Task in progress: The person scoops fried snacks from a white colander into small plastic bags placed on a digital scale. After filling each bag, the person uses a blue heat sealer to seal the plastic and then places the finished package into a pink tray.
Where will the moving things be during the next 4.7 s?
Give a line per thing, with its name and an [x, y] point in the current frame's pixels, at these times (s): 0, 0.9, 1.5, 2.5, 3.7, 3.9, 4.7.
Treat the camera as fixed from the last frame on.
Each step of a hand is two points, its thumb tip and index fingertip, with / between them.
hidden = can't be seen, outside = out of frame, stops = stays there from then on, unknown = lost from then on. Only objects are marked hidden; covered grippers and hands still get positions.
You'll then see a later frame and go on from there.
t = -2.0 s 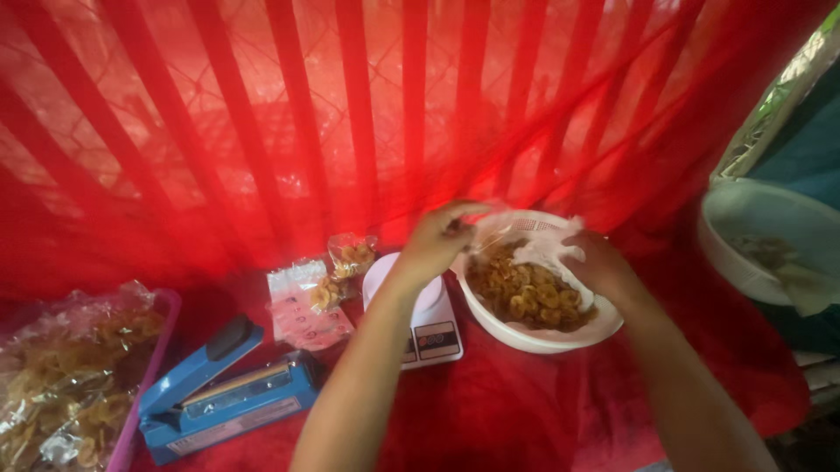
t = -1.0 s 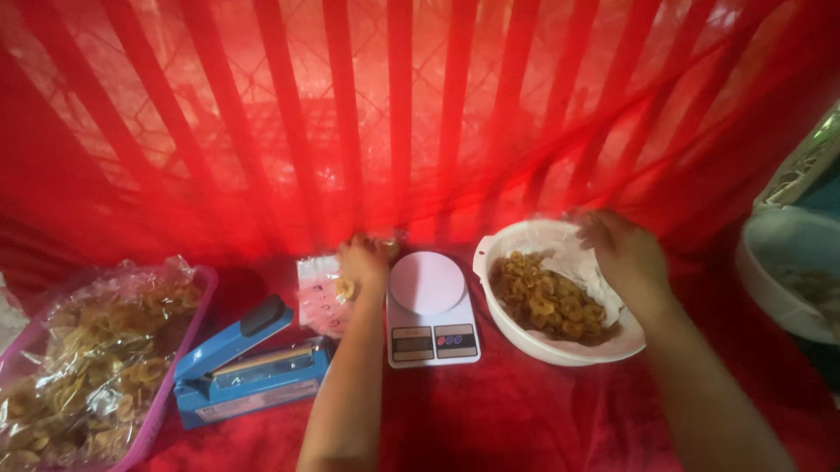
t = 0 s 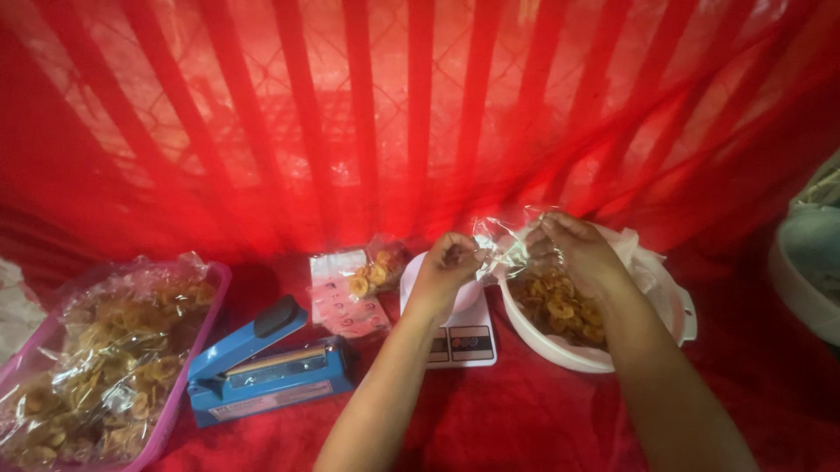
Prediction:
small clear plastic bag: [504, 246] [506, 260] [470, 260] [473, 286] [476, 281] [462, 283] [458, 275]
left hand: [480, 254]/[474, 248] [483, 259]/[489, 251] [470, 257]/[474, 248] [459, 275]/[473, 258] [471, 281]/[483, 266] [458, 277]/[469, 253] [448, 271]/[463, 245]
right hand: [547, 221]/[534, 229] [528, 251]/[528, 246] [558, 281]/[553, 277] [480, 274]/[469, 266] [507, 269]/[492, 258] [473, 271]/[458, 262] [580, 310]/[580, 304]

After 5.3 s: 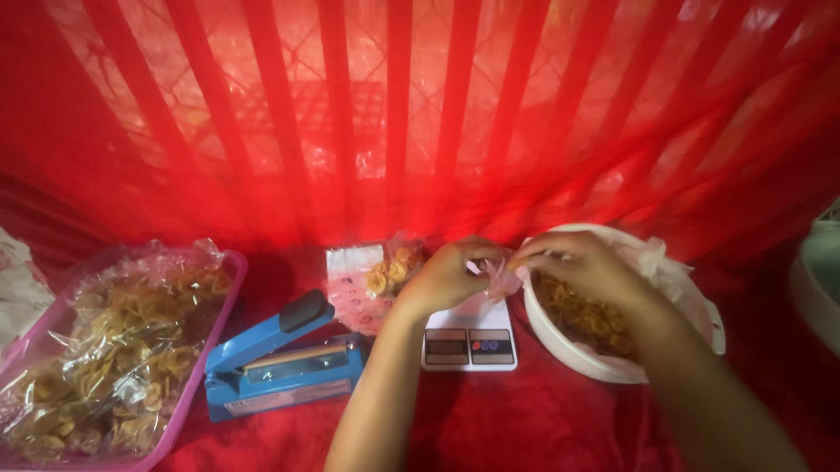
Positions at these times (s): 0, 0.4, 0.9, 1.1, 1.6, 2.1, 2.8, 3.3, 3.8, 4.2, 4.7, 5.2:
left hand: [493, 284]/[508, 259] [477, 274]/[497, 249] [486, 281]/[499, 252] [499, 288]/[507, 256] [487, 279]/[505, 260] [488, 281]/[497, 249] [494, 283]/[510, 256] [490, 283]/[500, 250] [491, 284]/[504, 258] [475, 279]/[493, 253] [494, 281]/[502, 260] [499, 284]/[505, 265]
right hand: [527, 266]/[517, 263] [520, 275]/[510, 266] [602, 306]/[597, 300] [586, 279]/[581, 274] [528, 270]/[512, 256] [606, 331]/[601, 320] [515, 273]/[503, 257] [621, 307]/[617, 304] [524, 282]/[508, 269] [555, 267]/[550, 258] [567, 282]/[563, 280] [509, 277]/[494, 270]

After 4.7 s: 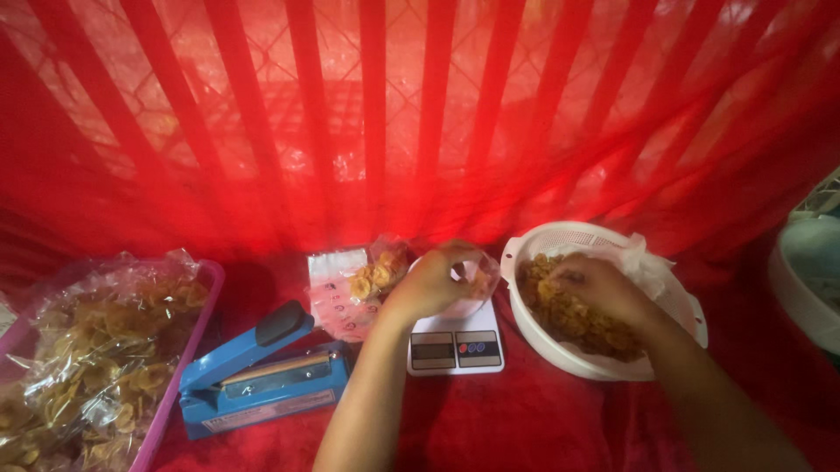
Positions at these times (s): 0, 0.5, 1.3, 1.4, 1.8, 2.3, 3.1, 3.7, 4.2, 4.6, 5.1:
right hand: [555, 285]/[551, 282] [496, 282]/[481, 276] [576, 290]/[570, 290] [568, 282]/[563, 277] [493, 282]/[479, 279] [550, 296]/[557, 289] [534, 271]/[531, 269] [546, 267]/[538, 262] [524, 271]/[511, 261] [547, 297]/[543, 285] [509, 285]/[497, 277]

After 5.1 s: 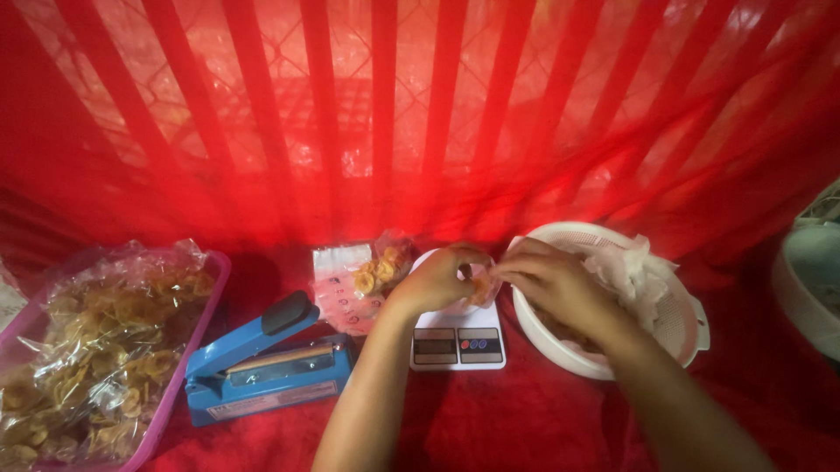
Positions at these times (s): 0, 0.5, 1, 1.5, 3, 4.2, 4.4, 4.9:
small clear plastic bag: [480, 283] [469, 275] [472, 278] [475, 281] [475, 280] [462, 273] [466, 272] [473, 275]
left hand: [475, 288]/[490, 270] [467, 279]/[479, 250] [468, 285]/[485, 258] [470, 285]/[486, 264] [473, 283]/[486, 258] [461, 278]/[474, 249] [442, 273]/[464, 264] [473, 272]/[469, 266]
right hand: [507, 279]/[494, 271] [569, 286]/[565, 284] [569, 293]/[561, 292] [520, 272]/[511, 264] [555, 308]/[562, 310] [478, 283]/[472, 270] [489, 267]/[487, 257] [484, 282]/[493, 275]

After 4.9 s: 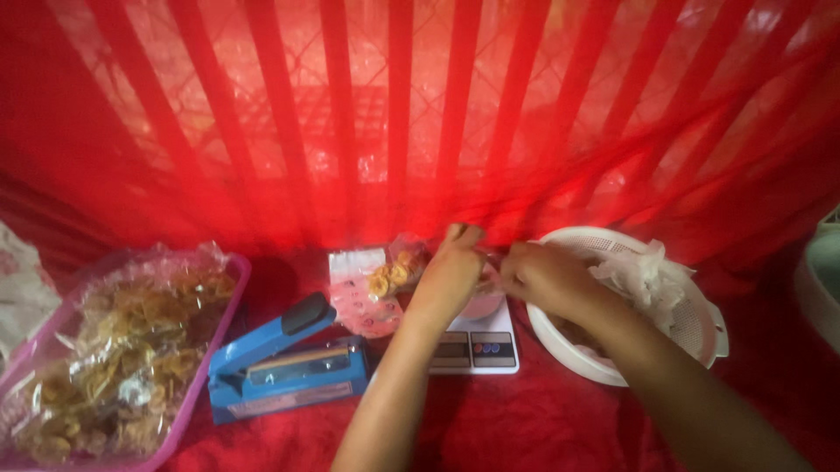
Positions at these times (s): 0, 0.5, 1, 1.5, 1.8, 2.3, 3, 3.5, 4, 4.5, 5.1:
small clear plastic bag: [487, 279] [483, 256] [474, 274] [481, 281] [480, 285] [481, 283] [486, 286] [488, 294] [486, 279] [486, 279] [466, 280]
left hand: [487, 275]/[483, 270] [454, 259]/[468, 252] [472, 275]/[481, 259] [468, 286]/[469, 280] [474, 293]/[471, 291] [482, 287]/[475, 295] [477, 278]/[484, 276] [480, 280]/[494, 269] [474, 267]/[489, 253] [479, 271]/[492, 258] [462, 281]/[463, 282]
right hand: [498, 286]/[508, 279] [500, 275]/[500, 267] [479, 299]/[488, 287] [491, 303]/[485, 288] [495, 309]/[494, 296] [520, 303]/[511, 292] [585, 301]/[580, 299] [506, 276]/[496, 266] [565, 298]/[572, 292] [530, 266]/[527, 256] [522, 263]/[520, 255]

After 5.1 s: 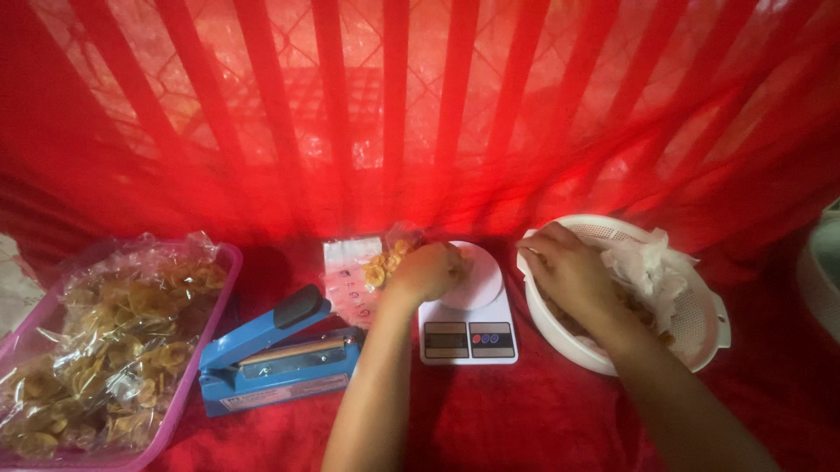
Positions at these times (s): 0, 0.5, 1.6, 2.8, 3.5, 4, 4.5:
left hand: [461, 270]/[462, 271] [446, 273]/[463, 277] [462, 273]/[462, 281] [464, 280]/[472, 280] [434, 268]/[437, 271] [460, 279]/[469, 278] [460, 278]/[480, 275]
right hand: [523, 253]/[522, 244] [591, 244]/[590, 230] [595, 286]/[591, 292] [573, 263]/[574, 255] [483, 294]/[480, 282] [513, 296]/[506, 289] [584, 262]/[578, 246]

